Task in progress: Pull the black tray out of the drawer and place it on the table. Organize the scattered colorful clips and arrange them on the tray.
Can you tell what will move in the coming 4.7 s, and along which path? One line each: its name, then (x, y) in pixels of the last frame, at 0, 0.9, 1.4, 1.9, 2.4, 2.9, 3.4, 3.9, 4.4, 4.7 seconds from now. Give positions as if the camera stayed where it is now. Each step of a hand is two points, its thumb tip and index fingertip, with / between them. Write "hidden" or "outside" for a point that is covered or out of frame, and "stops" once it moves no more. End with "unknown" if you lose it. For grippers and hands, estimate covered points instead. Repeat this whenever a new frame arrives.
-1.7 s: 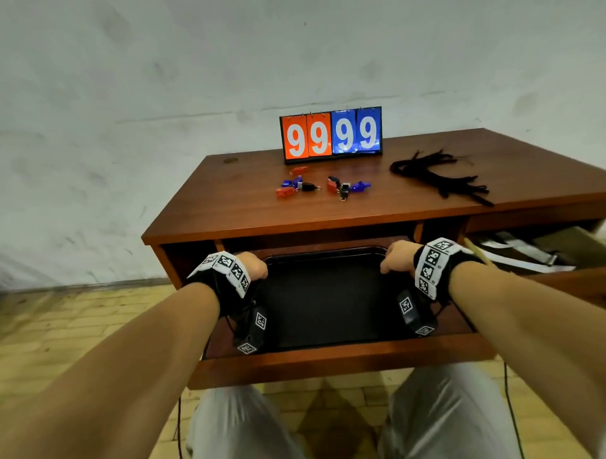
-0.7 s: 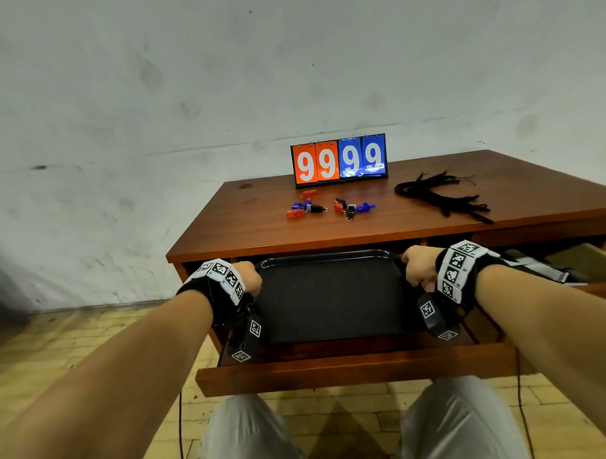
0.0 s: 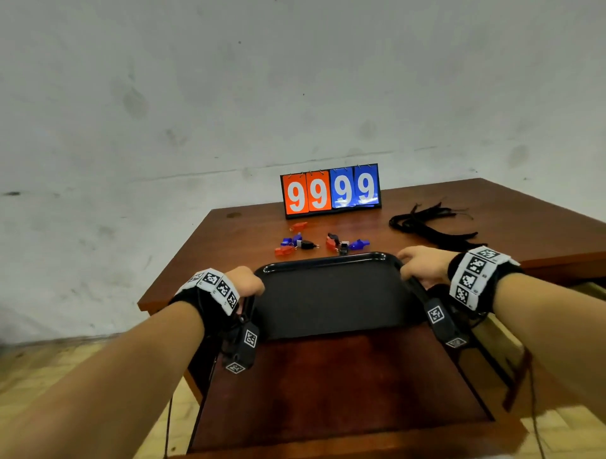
black tray: (331, 296) (325, 267) (326, 258) (321, 257) stops
red whistle-shaped clip: (283, 250) (283, 250) (283, 250) (283, 250) (283, 250) (283, 250) (283, 250) (283, 250) (286, 233) (281, 233)
black whistle-shaped clip: (307, 245) (307, 245) (307, 245) (307, 245) (307, 245) (307, 245) (307, 245) (307, 245) (299, 236) (300, 234)
left hand: (258, 296)/(252, 298) (268, 262)/(263, 266) (276, 255)/(272, 256) (279, 255)/(276, 250) (275, 250)/(270, 246) (274, 231)/(278, 229) (279, 229)/(285, 228) (281, 232)/(282, 229) (281, 230)/(280, 224) (275, 230)/(278, 220)
right hand: (403, 281)/(396, 270) (372, 248)/(375, 234) (370, 246)/(374, 232) (368, 247)/(372, 235) (357, 241)/(359, 229) (313, 227)/(311, 226) (308, 226)/(308, 229) (307, 228)/(305, 226) (301, 227)/(297, 228) (298, 228)/(293, 230)

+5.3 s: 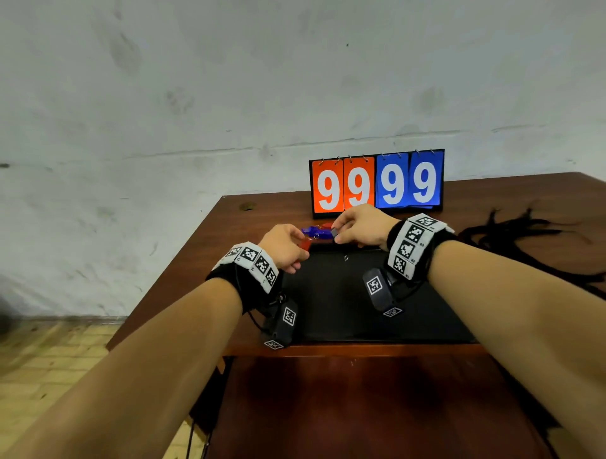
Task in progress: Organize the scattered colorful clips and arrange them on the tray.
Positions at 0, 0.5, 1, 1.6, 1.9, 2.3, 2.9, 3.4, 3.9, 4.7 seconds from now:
red whistle-shaped clip: (305, 244) (297, 263) (293, 270) (293, 261) stops
black whistle-shaped clip: (338, 235) (327, 260) (325, 269) (315, 263) (307, 258) (306, 255) (306, 261) stops
red whistle-shaped clip: (361, 239) (361, 239) (361, 239) (361, 239) (361, 239) (361, 239) (361, 239) (361, 239) (356, 236) (348, 231)
left hand: (307, 255)/(305, 241) (302, 274)/(297, 265) (289, 277)/(296, 261) (293, 267)/(297, 253) (298, 263)/(301, 251) (299, 263)/(300, 251) (301, 251)/(300, 242) (309, 235)/(310, 235) (309, 239)/(313, 235) (304, 237)/(309, 230)
right hand: (336, 240)/(332, 228) (330, 272)/(318, 266) (331, 270)/(313, 258) (315, 269)/(312, 257) (307, 265)/(306, 254) (305, 264)/(305, 252) (324, 250)/(322, 240) (373, 232)/(366, 226) (347, 242)/(343, 240) (345, 234)/(339, 224)

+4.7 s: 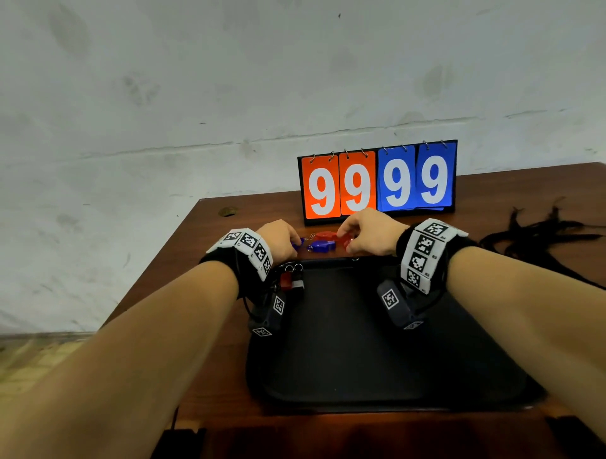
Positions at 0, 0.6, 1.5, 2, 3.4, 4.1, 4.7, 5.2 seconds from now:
blue whistle-shaped clip: (298, 243) (297, 237) (318, 262) (318, 277) (316, 280) (307, 279) stops
red whistle-shaped clip: (347, 243) (363, 257) (351, 268) (350, 278) (339, 285) (330, 282) (322, 281) (322, 281)
left hand: (294, 251)/(300, 242) (289, 238)/(301, 232) (316, 275)/(321, 256) (319, 294)/(324, 273) (298, 286)/(301, 271) (294, 286)/(296, 273) (291, 262)/(293, 256) (348, 245)/(352, 240)
right hand: (344, 249)/(337, 235) (353, 251)/(353, 234) (349, 280)/(345, 265) (355, 289)/(342, 277) (321, 276)/(321, 269) (312, 289)/(308, 275) (337, 257)/(331, 251) (436, 238)/(420, 230)

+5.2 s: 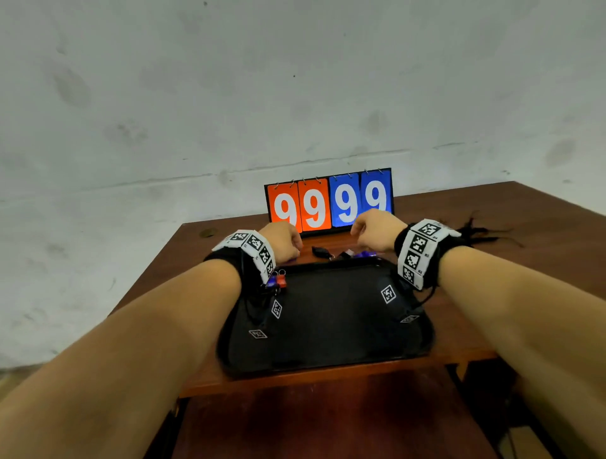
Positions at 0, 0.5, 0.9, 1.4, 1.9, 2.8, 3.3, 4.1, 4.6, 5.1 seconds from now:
black whistle-shaped clip: (346, 255) (346, 255) (349, 253) (341, 241) (333, 228) (281, 242) (280, 261) (292, 265) (297, 275) (294, 283)
blue whistle-shaped clip: (365, 255) (365, 255) (368, 249) (370, 243) (368, 239) (317, 251) (314, 254) (304, 267) (314, 273) (323, 278)
left hand: (298, 251)/(302, 248) (319, 251)/(324, 249) (345, 254)/(350, 249) (350, 258)/(354, 256) (337, 235)/(340, 225) (273, 237)/(280, 235) (284, 260)/(278, 245) (291, 251)/(296, 251) (299, 266)/(300, 260) (302, 274)/(301, 269)
right hand: (363, 243)/(353, 237) (367, 255)/(361, 251) (363, 255)/(357, 256) (379, 245)/(366, 238) (374, 237)/(369, 234) (326, 242)/(319, 239) (322, 251)/(310, 242) (305, 262)/(301, 256) (314, 266)/(314, 262) (317, 273)/(326, 268)

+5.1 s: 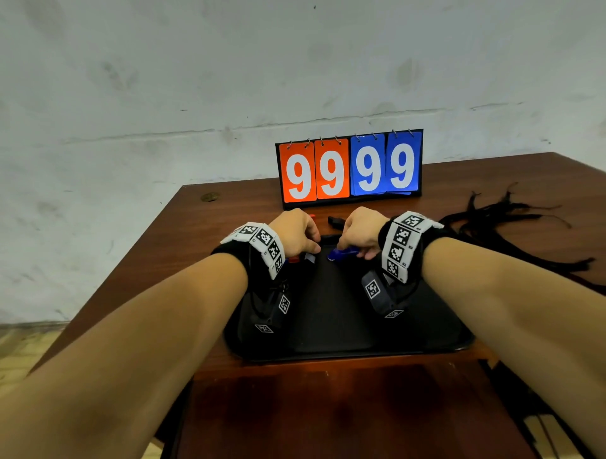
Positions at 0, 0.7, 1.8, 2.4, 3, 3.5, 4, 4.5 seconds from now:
blue whistle-shaped clip: (343, 253) (338, 249) (312, 251) stops
blue whistle-shaped clip: (300, 227) (300, 227) (300, 227) (300, 227) (300, 227) (299, 227) (285, 198) (285, 192)
black whistle-shaped clip: (336, 222) (336, 222) (336, 222) (336, 222) (336, 213) (335, 205) (343, 219) (344, 212)
left hand: (319, 248)/(318, 242) (314, 245)/(312, 241) (293, 265)/(293, 246) (280, 221)/(281, 220) (295, 225)/(305, 224) (296, 232)/(304, 229) (282, 200)/(288, 192) (284, 197)/(284, 182)
right hand: (336, 247)/(346, 242) (336, 246)/(341, 246) (306, 261)/(304, 245) (344, 213)/(340, 208) (332, 229)/(329, 225) (332, 213)/(327, 205) (341, 210)/(343, 209) (350, 210)/(346, 204)

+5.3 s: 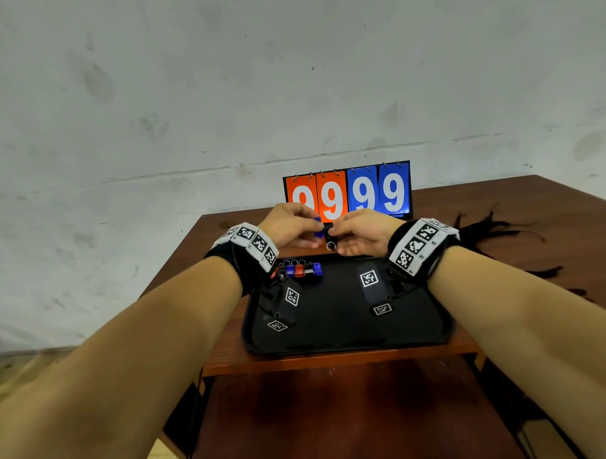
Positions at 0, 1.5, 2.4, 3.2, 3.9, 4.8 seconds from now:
blue whistle-shaped clip: (319, 227) (331, 262) (331, 267) stops
black whistle-shaped clip: (330, 234) (345, 265) hidden (339, 266) stops
red whistle-shaped clip: (309, 239) (309, 239) (309, 239) (309, 239) (309, 239) (325, 237)
left hand: (322, 230)/(320, 221) (333, 269)/(336, 258) (332, 272)/(332, 258) (318, 246)/(316, 247) (287, 243)/(288, 243) (320, 240)/(317, 231)
right hand: (329, 233)/(327, 231) (350, 260)/(345, 253) (344, 258)/(357, 268) (338, 246)/(343, 250) (305, 246)/(302, 245) (319, 235)/(320, 239)

